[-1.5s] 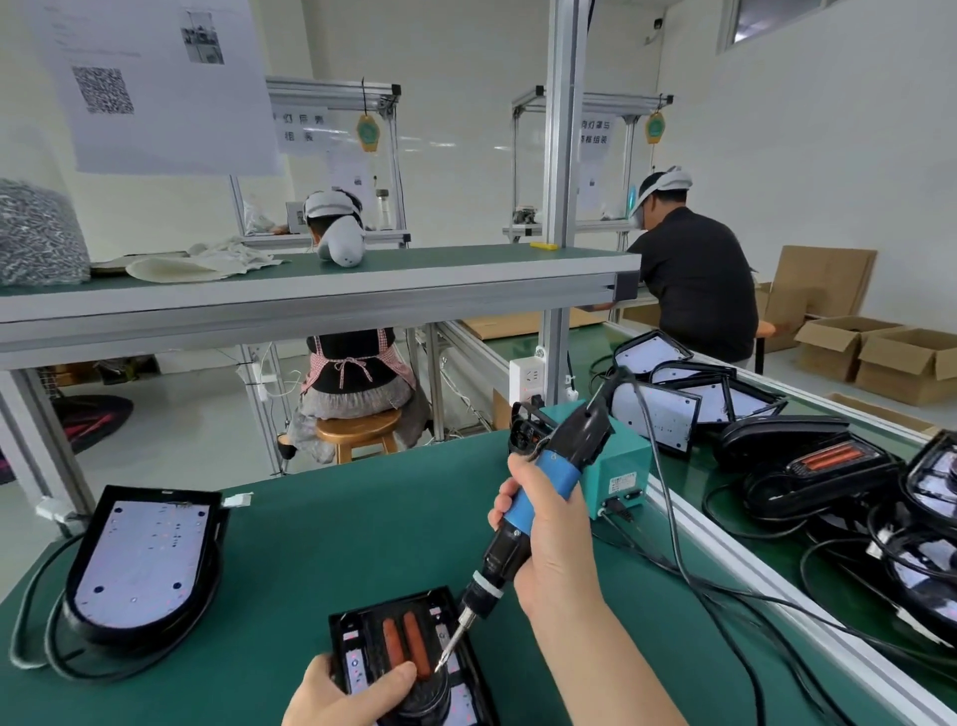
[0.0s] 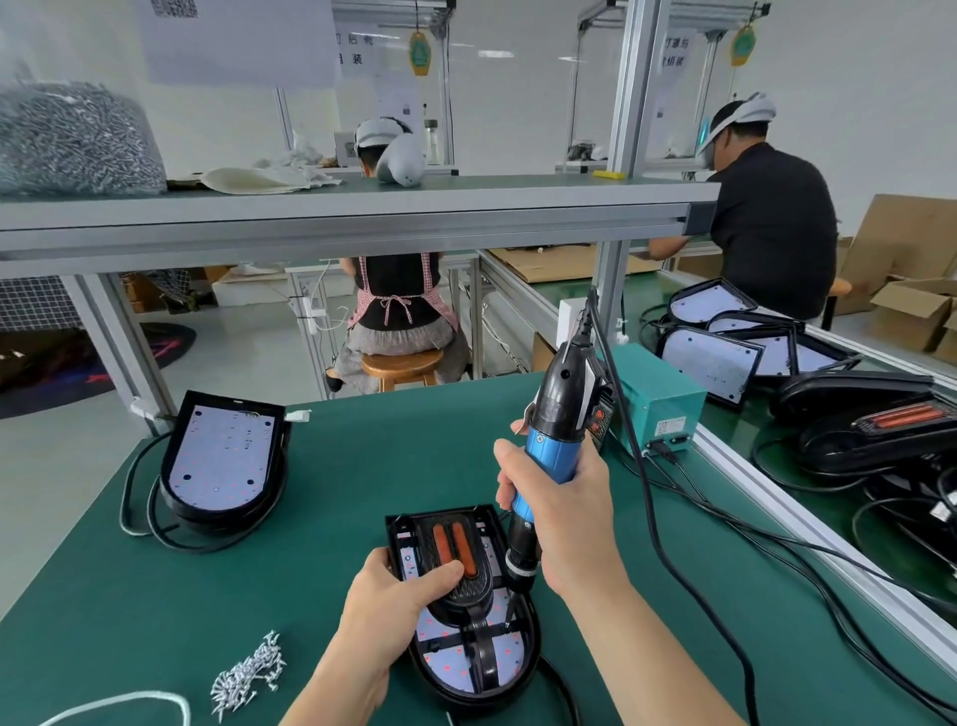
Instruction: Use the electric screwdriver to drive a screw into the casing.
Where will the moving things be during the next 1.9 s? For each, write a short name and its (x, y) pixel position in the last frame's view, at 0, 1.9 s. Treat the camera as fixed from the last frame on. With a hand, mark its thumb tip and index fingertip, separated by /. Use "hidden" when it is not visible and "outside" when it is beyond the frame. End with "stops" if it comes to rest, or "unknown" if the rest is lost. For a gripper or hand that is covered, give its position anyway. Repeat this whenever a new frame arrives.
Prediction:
blue and black electric screwdriver: (550, 461) (568, 508)
right hand: (498, 448)/(514, 433) (586, 452)/(557, 470)

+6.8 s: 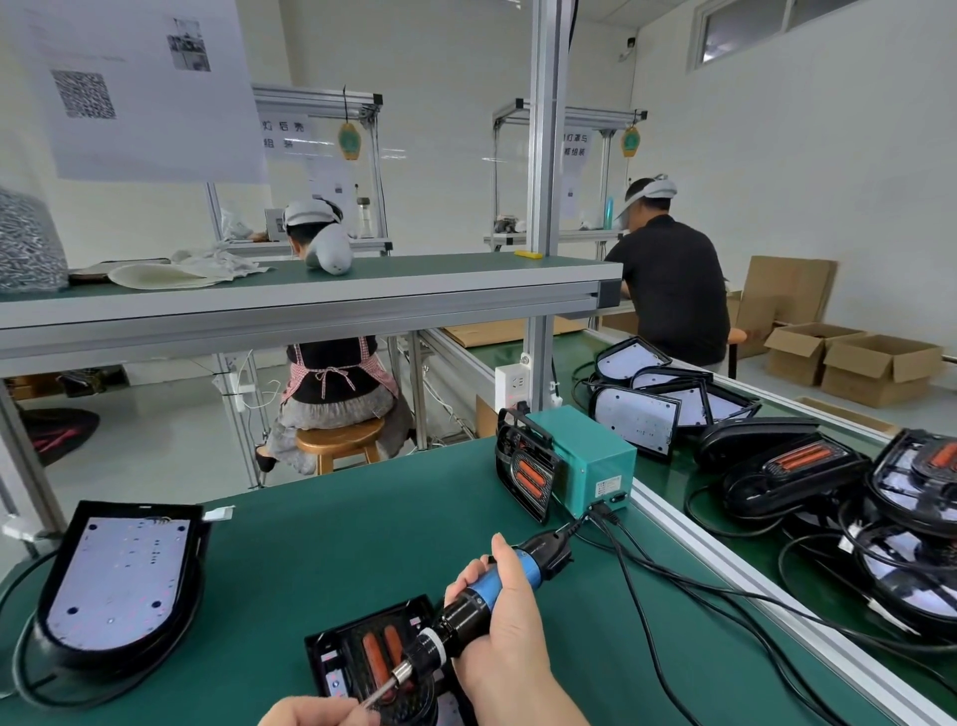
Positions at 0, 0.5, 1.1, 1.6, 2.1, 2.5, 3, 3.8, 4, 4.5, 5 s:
blue and black electric screwdriver: (481, 599) (484, 601) (485, 583) (490, 542) (436, 554) (424, 549) (389, 564) (380, 568) (397, 561) (527, 572) (518, 578)
black casing with orange-striped insert: (392, 686) (392, 686) (398, 688) (404, 716) outside outside outside outside outside outside (396, 724)
small silver screw: hidden hidden (364, 709) (381, 723) outside outside hidden hidden hidden hidden hidden
right hand: (479, 535)/(480, 563) (477, 542)/(478, 567) (479, 522)/(487, 539) (468, 495)/(480, 501) (392, 517)/(409, 525) (375, 525)/(394, 526) (327, 565)/(344, 544) (322, 590)/(327, 565) (339, 564)/(344, 536) (531, 508)/(512, 524) (524, 513)/(505, 532)

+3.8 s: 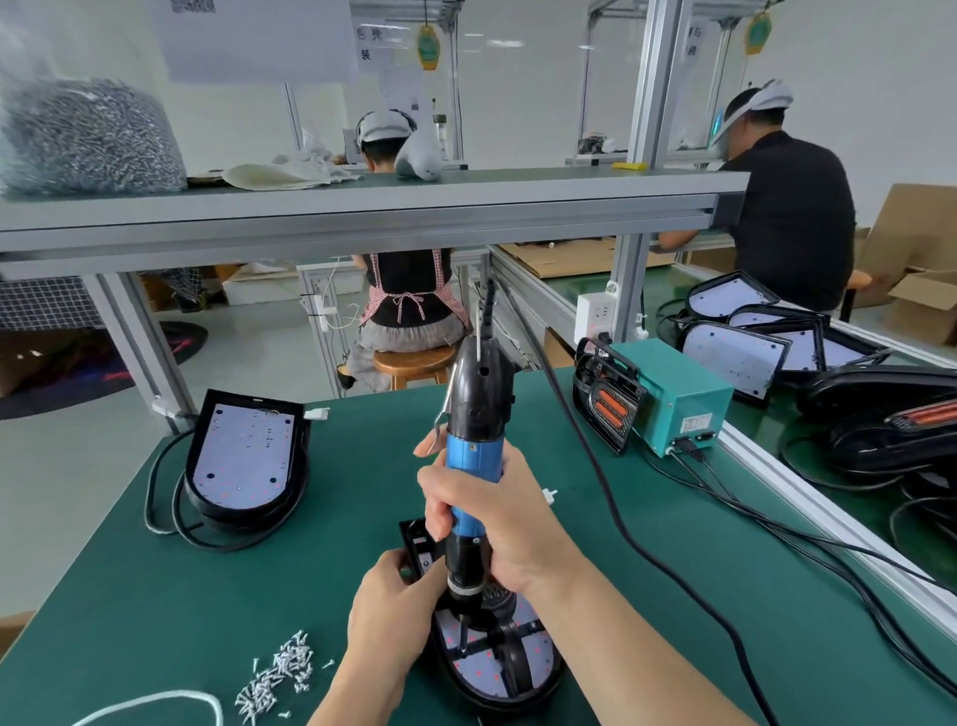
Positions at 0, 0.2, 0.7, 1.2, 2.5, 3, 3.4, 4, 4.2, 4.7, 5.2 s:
blue and black electric screwdriver: (474, 467) (492, 462) (606, 494) (596, 499) (580, 493) (585, 472) (583, 478) (585, 486) (589, 491) (591, 495) (607, 464)
small silver screw: hidden hidden hidden hidden (434, 601) (478, 585) (473, 599) hidden hidden hidden (478, 562)
left hand: (450, 554)/(436, 570) (459, 556)/(440, 566) (459, 550)/(443, 553) (314, 666)/(306, 660) (424, 614)/(420, 598) (486, 616)/(475, 592) (470, 619)/(466, 601) (457, 614)/(476, 591) (461, 601)/(482, 617) (463, 596)/(481, 609) (429, 554)/(401, 561)
right hand: (421, 479)/(426, 458) (438, 458)/(442, 433) (616, 434)/(594, 448) (607, 439)/(585, 455) (583, 430)/(570, 448) (588, 406)/(576, 424) (584, 412)/(572, 430) (581, 420)/(580, 435) (583, 429)/(589, 445) (581, 439)/(589, 455) (600, 407)/(607, 420)

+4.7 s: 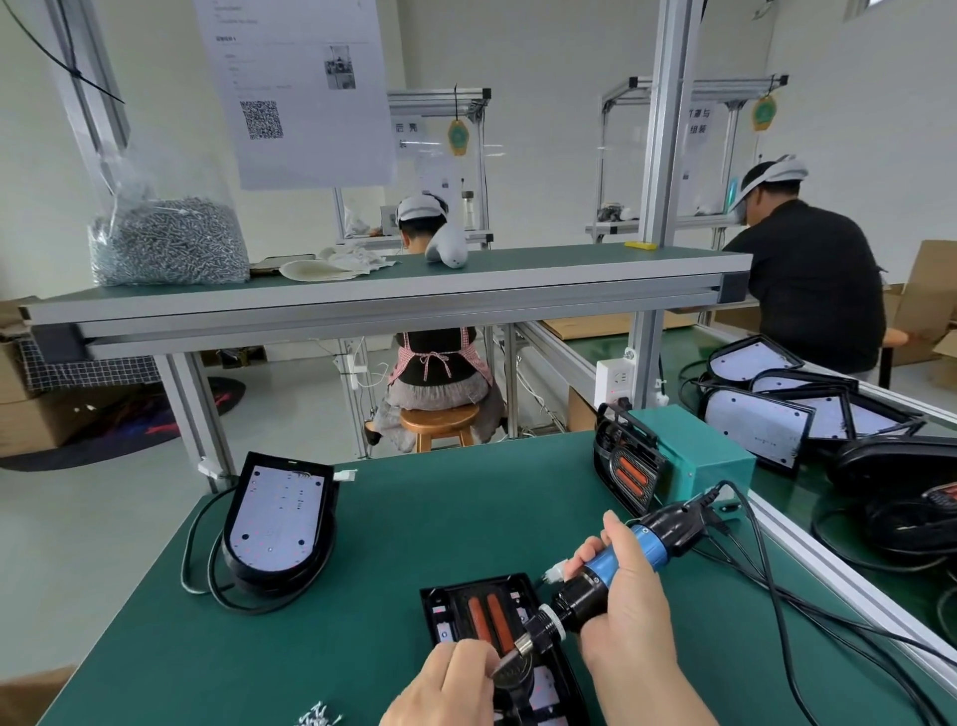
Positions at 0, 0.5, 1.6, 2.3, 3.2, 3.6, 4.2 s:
blue and black electric screwdriver: (610, 569) (625, 537) (493, 464) (469, 463) (510, 437) (643, 481) (637, 578)
small silver screw: hidden (497, 635) (446, 601) (442, 607) hidden hidden hidden
left hand: (480, 671)/(498, 687) (448, 625)/(421, 631) (503, 637)/(467, 621) stops
right hand: (598, 510)/(607, 526) (616, 478)/(624, 491) (463, 432)/(483, 439) (432, 446)/(447, 446) (477, 404)/(493, 408) (627, 430)/(627, 452) (602, 547)/(624, 561)

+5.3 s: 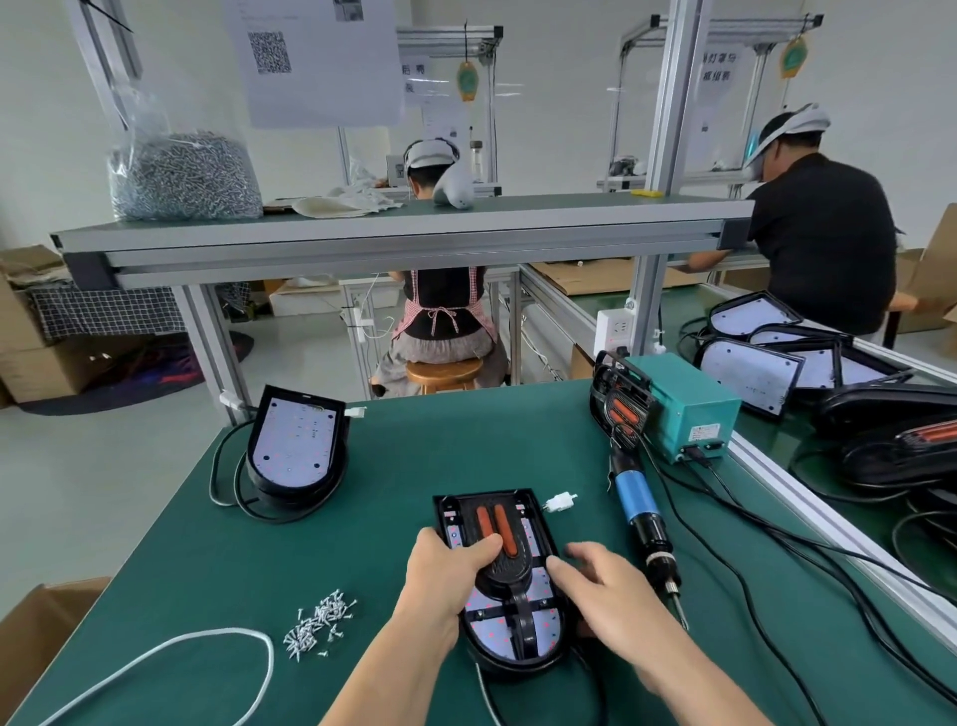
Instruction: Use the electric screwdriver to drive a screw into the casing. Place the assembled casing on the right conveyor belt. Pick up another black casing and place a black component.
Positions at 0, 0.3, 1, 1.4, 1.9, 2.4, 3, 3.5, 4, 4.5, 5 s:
black casing with orange-striped insert: (502, 575) (498, 565) (487, 537) (536, 485) (603, 442) (801, 409) outside (886, 475) (859, 471) (837, 460) (837, 460)
left hand: (501, 546)/(478, 544) (497, 540)/(471, 534) (478, 515)/(462, 510) (451, 506)/(474, 511) (472, 519)/(493, 532) (478, 523)/(491, 529) (481, 525)/(494, 530) (484, 526)/(495, 530) (487, 529)/(496, 531) (489, 529)/(500, 533) (495, 526)/(502, 533)
right hand: (544, 555)/(554, 546) (525, 562)/(517, 559) (504, 571)/(489, 544) (537, 519)/(535, 488) (595, 479)/(597, 449) (784, 452)/(789, 424) outside (948, 496)/outside (940, 493)/outside (722, 436)/(747, 399) (533, 509)/(539, 468)

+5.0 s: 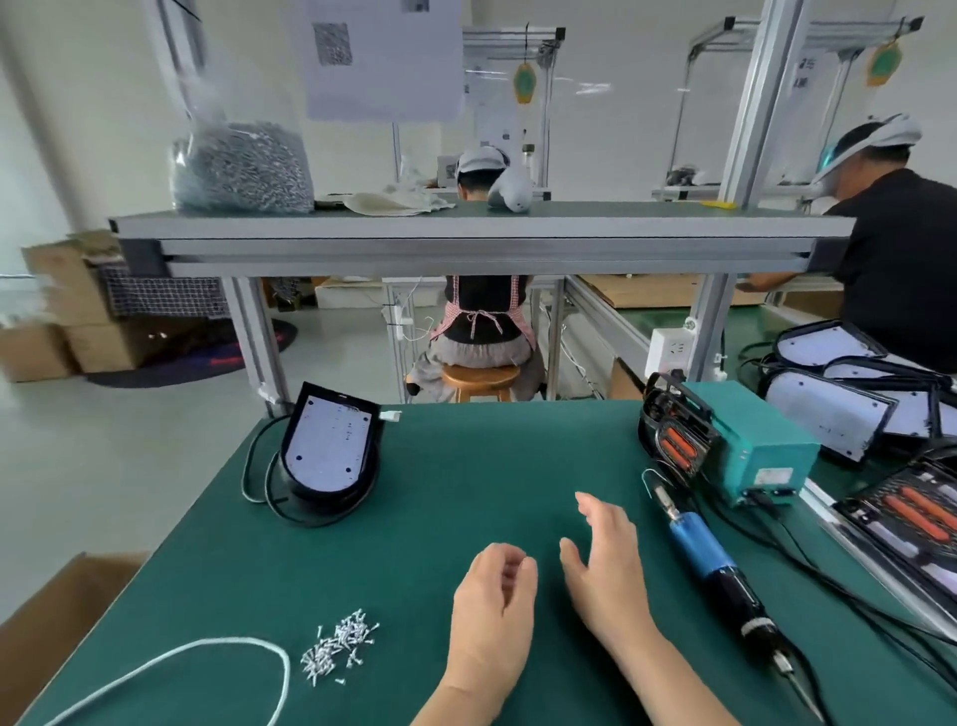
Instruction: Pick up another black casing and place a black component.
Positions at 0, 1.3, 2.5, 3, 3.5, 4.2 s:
black casing with white LED board: (330, 443) (329, 443) (444, 455) (535, 539) (572, 587) (583, 618)
left hand: (526, 560)/(535, 569) (296, 448)/(282, 456) (406, 448)/(408, 454) (494, 534)/(496, 545) (529, 581)/(543, 593) (526, 610)/(534, 616)
right hand: (568, 542)/(577, 497) (565, 548)/(550, 528) (573, 523)/(559, 516) (552, 551)/(553, 527) (593, 566)/(599, 600) (622, 565)/(626, 574)

